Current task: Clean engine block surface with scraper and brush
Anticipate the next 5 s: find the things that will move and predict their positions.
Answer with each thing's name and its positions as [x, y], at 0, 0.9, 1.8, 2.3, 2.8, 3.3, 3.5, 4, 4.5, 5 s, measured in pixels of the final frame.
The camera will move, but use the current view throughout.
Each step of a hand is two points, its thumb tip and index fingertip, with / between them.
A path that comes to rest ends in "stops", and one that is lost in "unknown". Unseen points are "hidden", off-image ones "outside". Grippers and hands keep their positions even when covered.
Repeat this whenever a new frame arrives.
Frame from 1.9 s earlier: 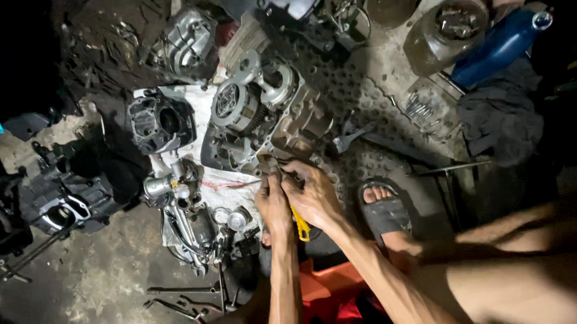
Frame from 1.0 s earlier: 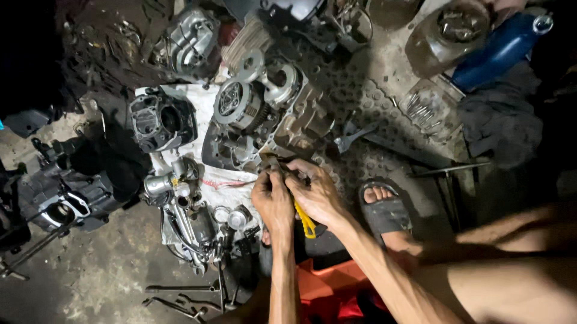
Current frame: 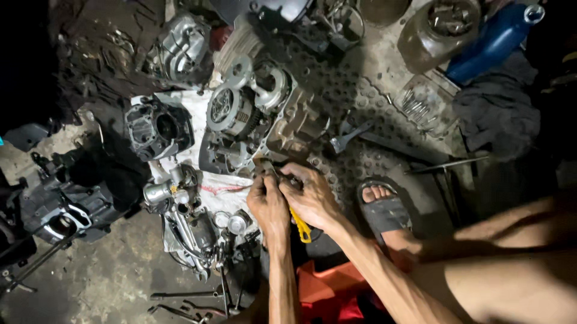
yellow utility knife: [291, 208] [310, 209] [296, 175] [308, 174] [282, 180] [294, 201] [286, 209] [279, 214] [286, 205] [283, 208]
left hand: [269, 177]/[280, 185] [250, 184]/[263, 193] [224, 170]/[228, 164] [231, 161]/[235, 155] [245, 187]/[247, 189] [276, 185]/[283, 185] [271, 188]/[281, 191] [269, 192]/[276, 198] [275, 195]/[283, 193] [271, 196]/[279, 195]
right hand: [275, 175]/[278, 170] [295, 182]/[292, 175] [291, 172]/[291, 171] [306, 165]/[306, 162] [277, 180]/[278, 170] [287, 193]/[286, 180] [271, 203]/[266, 185] [260, 218]/[255, 200] [281, 209]/[274, 195] [280, 210]/[273, 197]

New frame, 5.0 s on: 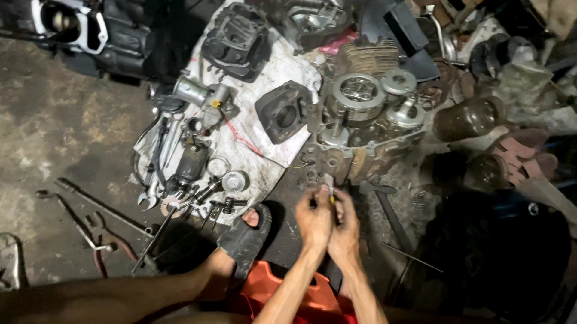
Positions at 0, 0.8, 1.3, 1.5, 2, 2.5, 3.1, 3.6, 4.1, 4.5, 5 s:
yellow utility knife: [333, 205] [373, 216] [376, 207] [364, 203] [357, 206] [350, 204] [346, 201] [359, 198] [360, 205] [355, 193] [355, 193]
left hand: [333, 188]/[337, 192] [370, 195]/[365, 171] [361, 191]/[360, 194] [358, 179]/[358, 181] [349, 175]/[353, 179] [348, 172]/[351, 178] [348, 170]/[349, 178] [355, 179]/[357, 179] [351, 176]/[357, 178] stops
right hand: [326, 204]/[328, 190] [395, 201]/[380, 199] [374, 199]/[372, 185] [374, 194]/[369, 173] [360, 193]/[363, 169] [357, 193]/[355, 171] [356, 191]/[349, 178] [365, 198]/[361, 176] [362, 192]/[356, 178] [358, 187]/[352, 167] [359, 188]/[352, 171]

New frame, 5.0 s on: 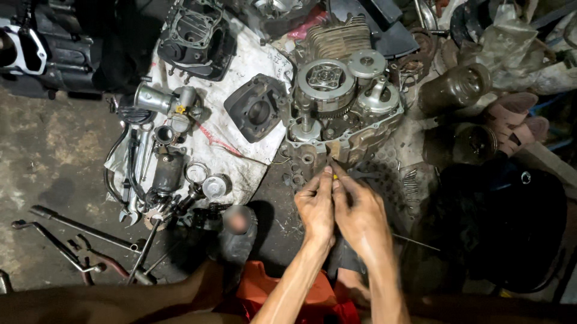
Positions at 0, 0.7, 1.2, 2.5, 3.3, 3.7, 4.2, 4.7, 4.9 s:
yellow utility knife: [336, 187] [339, 187] [337, 188] [339, 188] [344, 204] stops
left hand: [329, 171]/[336, 172] [334, 166]/[340, 172] [333, 167]/[339, 171] [335, 166]/[339, 168] [337, 175]/[342, 168] [335, 175]/[348, 182] stops
right hand: [337, 184]/[330, 166] [340, 179]/[333, 167] [340, 180]/[333, 165] [339, 180]/[334, 167] [334, 176]/[325, 163] [330, 176]/[322, 164] [334, 172]/[325, 164] [337, 170]/[328, 162] [341, 171]/[331, 162]

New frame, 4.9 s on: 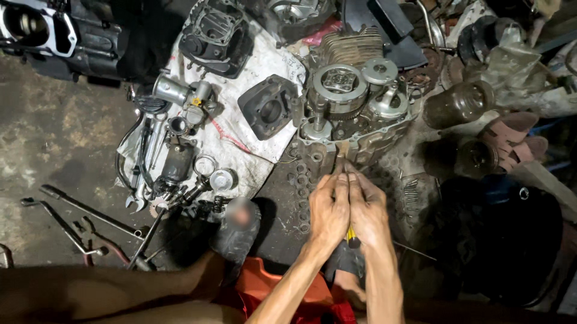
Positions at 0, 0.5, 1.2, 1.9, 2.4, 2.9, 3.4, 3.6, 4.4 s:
yellow utility knife: [348, 203] [348, 204] [348, 204] [344, 200] [345, 202] [346, 201] [350, 206] [352, 199] [338, 197]
left hand: [344, 175]/[353, 181] [343, 174]/[353, 184] [337, 177]/[347, 173] [349, 179]/[349, 187] [351, 184]/[348, 198] [350, 178]/[346, 176] [350, 182]/[350, 193] [333, 185]/[337, 192] [335, 177]/[338, 178]
right hand: [348, 172]/[339, 162] [353, 175]/[344, 166] [346, 175]/[337, 166] [350, 175]/[340, 169] [348, 171]/[332, 169] [354, 168]/[333, 168] [358, 179]/[342, 179] [357, 192]/[350, 175] [335, 196]/[339, 177]

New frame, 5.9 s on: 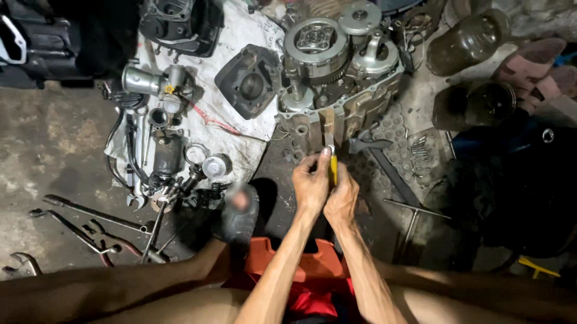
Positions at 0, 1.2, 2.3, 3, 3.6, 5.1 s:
right hand: [329, 174]/[328, 173] [322, 172]/[324, 175] [322, 176]/[326, 174] [327, 171]/[325, 176] [341, 168]/[327, 173] [324, 171]/[327, 171]

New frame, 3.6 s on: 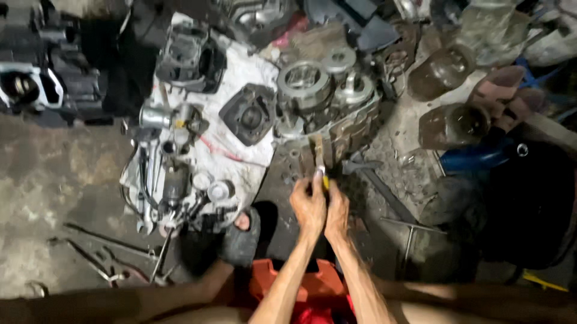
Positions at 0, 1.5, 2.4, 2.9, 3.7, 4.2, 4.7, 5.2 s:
right hand: [332, 186]/[321, 191] [319, 190]/[322, 190] [314, 185]/[318, 189] [313, 192]/[319, 191] [313, 188]/[317, 186] [314, 188]/[317, 184] [313, 188]/[317, 185] [327, 192]/[328, 184]

